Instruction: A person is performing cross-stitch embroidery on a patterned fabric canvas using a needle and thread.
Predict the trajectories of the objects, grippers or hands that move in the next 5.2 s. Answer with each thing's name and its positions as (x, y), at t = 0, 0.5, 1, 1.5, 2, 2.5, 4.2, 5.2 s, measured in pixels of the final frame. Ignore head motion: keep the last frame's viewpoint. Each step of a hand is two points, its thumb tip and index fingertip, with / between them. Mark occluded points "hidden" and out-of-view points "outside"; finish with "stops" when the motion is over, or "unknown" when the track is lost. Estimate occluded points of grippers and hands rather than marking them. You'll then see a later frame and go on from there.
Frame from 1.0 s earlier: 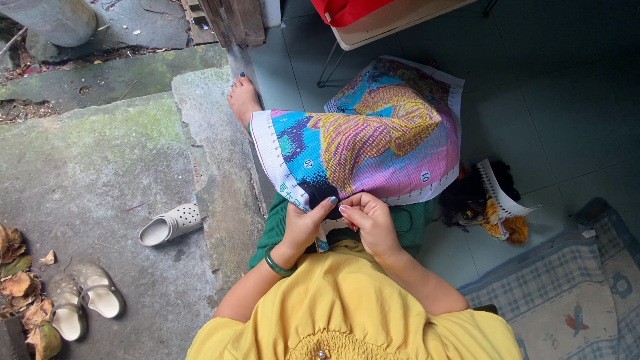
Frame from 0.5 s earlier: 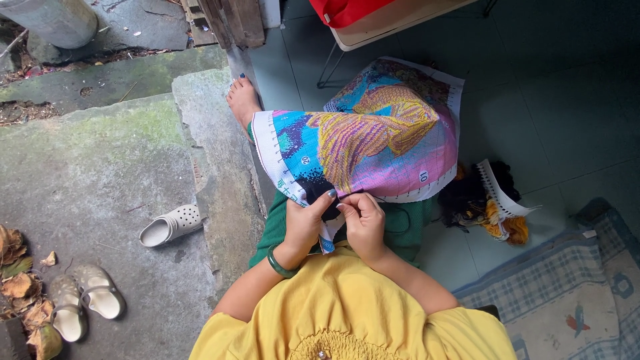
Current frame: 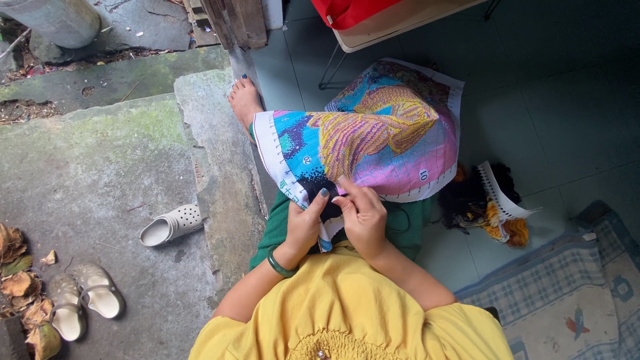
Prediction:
needle with black thread: (334, 197) (585, 254) (634, 229) (340, 201) (335, 202) (335, 201) hidden (330, 200)
left hand: (322, 195)/(321, 187) (321, 189)/(311, 208) (320, 186)/(319, 185) (331, 199)/(321, 185) (322, 208)/(315, 195) (325, 205)/(318, 191) (314, 193)/(317, 180) (314, 197)/(312, 189)
right hand: (336, 197)/(341, 187) (586, 268)/(574, 267) outside (348, 207)/(345, 199) (337, 208)/(336, 202) (338, 206)/(336, 202) unknown

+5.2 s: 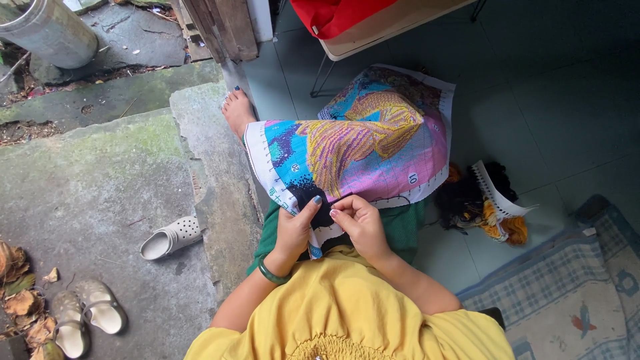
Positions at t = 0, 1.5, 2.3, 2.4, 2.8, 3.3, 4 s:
needle with black thread: (329, 205) (325, 206) (621, 215) (585, 208) (346, 204) (327, 209) (327, 207)
right hand: (332, 211)/(332, 206) (325, 209)/(328, 200) outside/(632, 233) (628, 202)/(617, 205) (356, 207)/(352, 200) (330, 213)/(331, 210) (331, 210)/(332, 210)

